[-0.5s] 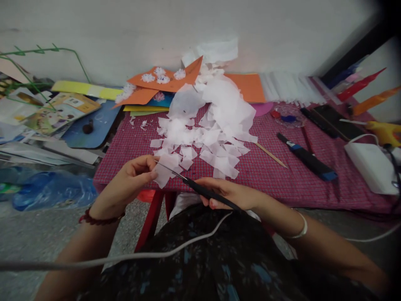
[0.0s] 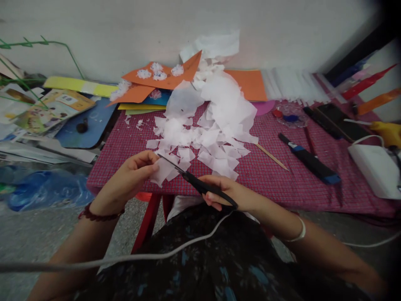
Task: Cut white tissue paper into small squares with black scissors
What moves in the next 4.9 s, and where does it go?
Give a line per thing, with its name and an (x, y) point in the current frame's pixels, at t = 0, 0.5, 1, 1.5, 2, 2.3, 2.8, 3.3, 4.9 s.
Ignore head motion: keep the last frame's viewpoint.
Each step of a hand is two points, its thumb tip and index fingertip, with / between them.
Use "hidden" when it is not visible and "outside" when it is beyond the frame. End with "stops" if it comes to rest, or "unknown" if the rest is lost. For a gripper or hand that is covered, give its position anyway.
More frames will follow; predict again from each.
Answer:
black scissors: (197, 183) (200, 174) (197, 176) (195, 174) (196, 170) (196, 170) (190, 172) (190, 169) (247, 173)
small white tissue paper piece: (163, 169) (152, 155) (154, 159) (161, 164) (160, 161) (151, 152) (159, 157) (159, 156) hidden
left hand: (164, 169)/(155, 169) (154, 153)/(148, 152) (160, 153)/(155, 154) (168, 156)/(164, 159) (161, 163)/(158, 163) (151, 154)/(147, 154) (162, 156)/(158, 160) (161, 152)/(158, 152) (178, 95)/(171, 81)
right hand: (203, 197)/(192, 187) (210, 185)/(199, 189) (204, 188)/(198, 189) (191, 189)/(186, 177) (195, 181)/(193, 176) (200, 184)/(195, 182) (193, 186)/(189, 180) (196, 180)/(193, 182) (269, 181)/(235, 186)

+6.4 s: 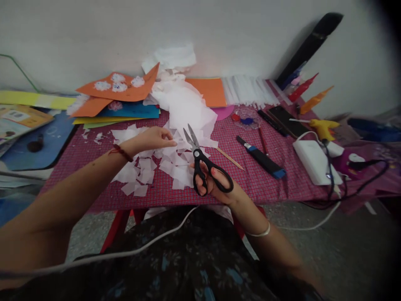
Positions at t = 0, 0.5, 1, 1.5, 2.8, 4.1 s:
black scissors: (202, 162) (205, 162) (207, 162) (177, 197) (146, 188) (141, 188)
small white tissue paper piece: hidden hidden (184, 148) (115, 157) (98, 169) (106, 179)
left hand: (175, 144)/(170, 144) (168, 135)/(166, 135) (183, 154)/(178, 155) (111, 159)/(99, 163) (96, 167)/(91, 166) (116, 171)/(114, 160)
right hand: (211, 168)/(195, 170) (212, 170)/(195, 169) (216, 170)/(198, 169) (187, 216)/(170, 200) (144, 202)/(148, 199) (136, 200)/(145, 196)

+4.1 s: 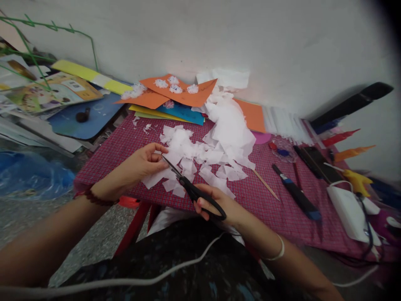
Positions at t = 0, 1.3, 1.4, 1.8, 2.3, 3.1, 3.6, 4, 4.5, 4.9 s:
black scissors: (192, 189) (193, 186) (194, 185) (231, 184) (262, 192) (258, 195) (215, 189) (199, 187) (200, 182) (204, 188)
small white tissue paper piece: (160, 170) (167, 166) (170, 166) (162, 151) hidden hidden hidden hidden hidden hidden
small white tissue paper piece: hidden hidden hidden hidden (216, 180) (212, 167) (179, 167) (169, 170) (162, 169) (161, 156)
left hand: (173, 166)/(168, 154) (170, 162)/(163, 166) (169, 162)/(165, 164) (165, 155)/(167, 148) (218, 183)/(220, 182) (216, 164)/(209, 161) (183, 163)/(176, 163) (171, 166)/(166, 169) (167, 170)/(162, 177) (165, 155)/(159, 162)
right hand: (194, 201)/(188, 198) (194, 197)/(189, 195) (201, 196)/(190, 196) (254, 194)/(216, 192) (287, 208)/(246, 198) (281, 220)/(239, 190) (223, 211)/(203, 187) (199, 205)/(190, 185) (203, 197)/(193, 184) (211, 204)/(195, 193)

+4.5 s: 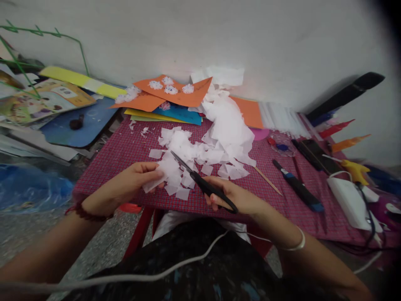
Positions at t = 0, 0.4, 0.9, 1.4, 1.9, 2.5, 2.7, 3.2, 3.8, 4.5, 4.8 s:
black scissors: (204, 184) (208, 190) (199, 184) (205, 183) (198, 183) (201, 178) (205, 177) (232, 175) (267, 182) (265, 179) (263, 179)
small white tissue paper piece: (163, 173) (161, 160) (166, 167) (166, 161) (170, 165) (169, 155) hidden hidden hidden hidden hidden
left hand: (168, 174)/(164, 181) (166, 159)/(160, 167) (175, 165)/(172, 171) (164, 162)/(157, 166) (171, 162)/(165, 165) (166, 159)/(166, 151) (166, 159)/(168, 150) (174, 155)/(175, 135) (227, 183)/(228, 175) (231, 188)/(230, 190) (230, 189)/(230, 192)
right hand: (208, 199)/(196, 186) (217, 207)/(199, 195) (201, 201)/(192, 189) (210, 198)/(200, 194) (201, 198)/(193, 191) (212, 183)/(195, 194) (222, 183)/(199, 193) (253, 182)/(219, 186) (284, 195)/(250, 188) (276, 189)/(252, 186) (274, 188)/(251, 185)

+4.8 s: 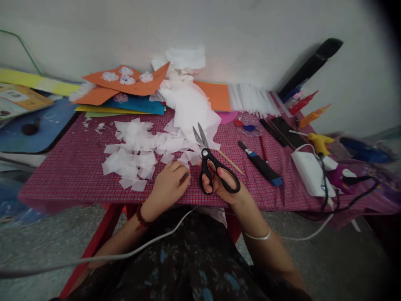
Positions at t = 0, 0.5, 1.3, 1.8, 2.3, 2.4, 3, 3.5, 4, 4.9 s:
black scissors: (211, 161) (210, 161) (195, 150) (189, 123) (189, 131) (190, 131) (190, 135) (190, 133) (199, 122) (198, 125)
small white tissue paper piece: hidden hidden hidden hidden hidden hidden hidden hidden (183, 137) (173, 120)
left hand: (188, 175)/(190, 178) (188, 175)/(189, 179) (142, 185)/(147, 177) (133, 147)/(133, 149) (127, 181)/(137, 172) (127, 177)/(132, 178) (119, 140)/(125, 136) (145, 170)/(154, 175) (179, 136)/(169, 139) (165, 124)/(171, 113)
right hand: (217, 168)/(204, 168) (216, 169)/(201, 168) (199, 159)/(191, 160) (196, 129)/(184, 134) (197, 136)/(184, 139) (196, 136)/(185, 139) (198, 140)/(185, 143) (198, 137)/(184, 139) (207, 128)/(193, 133) (213, 132)/(189, 133)

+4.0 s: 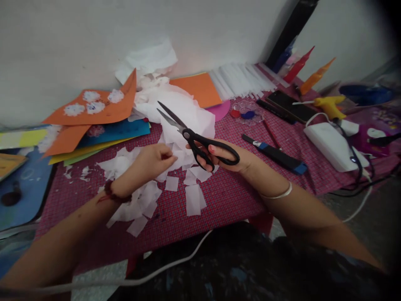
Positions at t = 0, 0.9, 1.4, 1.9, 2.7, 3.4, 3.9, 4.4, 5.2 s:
black scissors: (195, 140) (196, 147) (209, 132) (210, 130) (162, 184) (155, 179) (152, 181) (148, 189) (154, 190)
small white tissue paper piece: (180, 156) (163, 145) (175, 131) (174, 125) (99, 162) (120, 170) (110, 178) (114, 181) (119, 185)
left hand: (176, 157)/(166, 164) (155, 153)/(158, 137) (170, 133)/(167, 124) (167, 122)/(168, 116) (96, 161)/(82, 153) (122, 166)/(102, 148) (108, 181)/(104, 188) (115, 178)/(115, 182) (122, 181)/(121, 184)
right hand: (209, 148)/(191, 152) (219, 153)/(187, 155) (230, 142)/(193, 142) (231, 138)/(196, 140) (166, 202)/(159, 187) (154, 191)/(159, 188) (155, 189)/(162, 191) (153, 202)/(154, 200) (150, 207)/(152, 195)

